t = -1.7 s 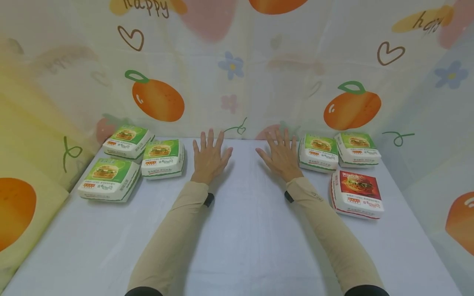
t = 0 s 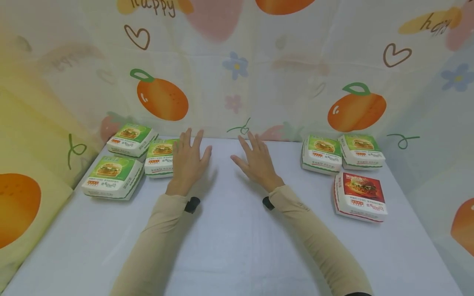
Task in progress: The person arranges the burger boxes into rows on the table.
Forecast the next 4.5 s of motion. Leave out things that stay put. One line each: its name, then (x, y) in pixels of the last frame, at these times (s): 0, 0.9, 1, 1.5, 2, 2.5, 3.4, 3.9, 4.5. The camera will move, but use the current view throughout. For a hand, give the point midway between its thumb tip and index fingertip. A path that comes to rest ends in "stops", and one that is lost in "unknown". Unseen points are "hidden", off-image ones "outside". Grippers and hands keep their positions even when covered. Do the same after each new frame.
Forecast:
green and white burger box: (164, 158) (164, 158) (164, 158) (164, 158) (164, 158) (167, 156) (181, 154) (192, 154) (203, 150)
left hand: (202, 139) (179, 140) (176, 140) (163, 145) (157, 150) (159, 155) (171, 157) (181, 158) (191, 154)

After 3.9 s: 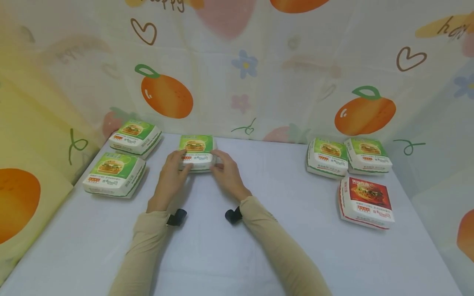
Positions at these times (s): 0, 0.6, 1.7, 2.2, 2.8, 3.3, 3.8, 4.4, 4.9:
green and white burger box: (196, 153) (207, 150) (212, 148) stops
left hand: (185, 157) (195, 154) (200, 152) (200, 152) (199, 151) (199, 151) (189, 147) (181, 143) (169, 138)
right hand: (207, 159) (216, 157) (221, 155) (221, 154) (221, 153) (222, 154) (226, 150) (219, 144) (208, 144)

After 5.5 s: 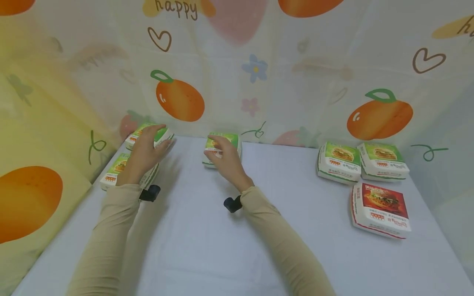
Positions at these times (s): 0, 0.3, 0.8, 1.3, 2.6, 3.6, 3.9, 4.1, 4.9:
green and white burger box: (149, 141) (149, 141) (149, 141) (151, 139) (160, 143) (168, 145) (169, 144) (169, 142) (173, 134)
left hand: (164, 134) (157, 132) (148, 131) (142, 131) (149, 145) (153, 149) (155, 148) (155, 146) (158, 141)
right hand: (203, 144) (194, 143) (181, 144) (172, 146) (164, 153) (175, 155) (176, 154) (176, 152) (183, 147)

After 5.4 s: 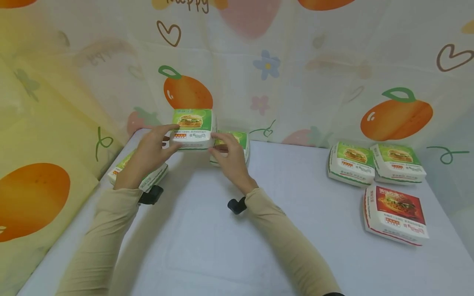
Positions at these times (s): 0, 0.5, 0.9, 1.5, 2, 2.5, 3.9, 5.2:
green and white burger box: (193, 128) (207, 128) (227, 131) (250, 137) (269, 140) (280, 145) (279, 152) (278, 151)
left hand: (176, 136) (190, 138) (208, 142) (232, 147) (251, 149) (263, 153) (265, 160) (262, 158)
right hand: (206, 142) (221, 142) (240, 147) (263, 153) (279, 153) (288, 154) (290, 159) (290, 159)

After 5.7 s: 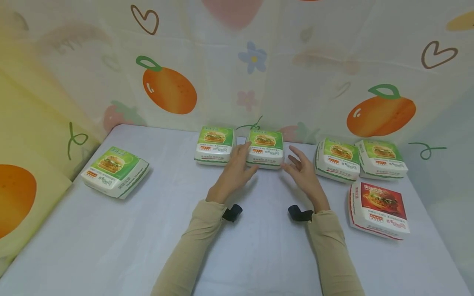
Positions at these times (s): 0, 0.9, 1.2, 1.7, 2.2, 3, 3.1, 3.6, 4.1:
left hand: (249, 154) (244, 145) (239, 142) (224, 136) (210, 135) (180, 143) (177, 145) (165, 151) (145, 153)
right hand: (281, 155) (283, 151) (281, 150) (274, 152) (262, 157) (225, 174) (221, 175) (202, 177) (183, 177)

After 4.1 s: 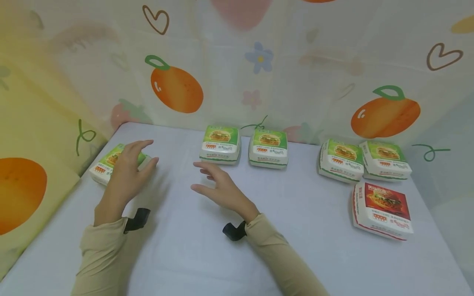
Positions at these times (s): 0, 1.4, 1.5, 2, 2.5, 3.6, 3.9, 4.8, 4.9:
green and white burger box: (121, 168) (121, 168) (121, 168) (130, 169) (136, 171) (155, 167) (161, 170) (187, 179) (189, 181)
left hand: (152, 150) (106, 156) (108, 157) (115, 160) (121, 165) (137, 164) (143, 166) (169, 177) (171, 178)
right hand: (190, 174) (151, 187) (148, 187) (144, 187) (147, 183) (167, 175) (172, 177) (198, 187) (201, 188)

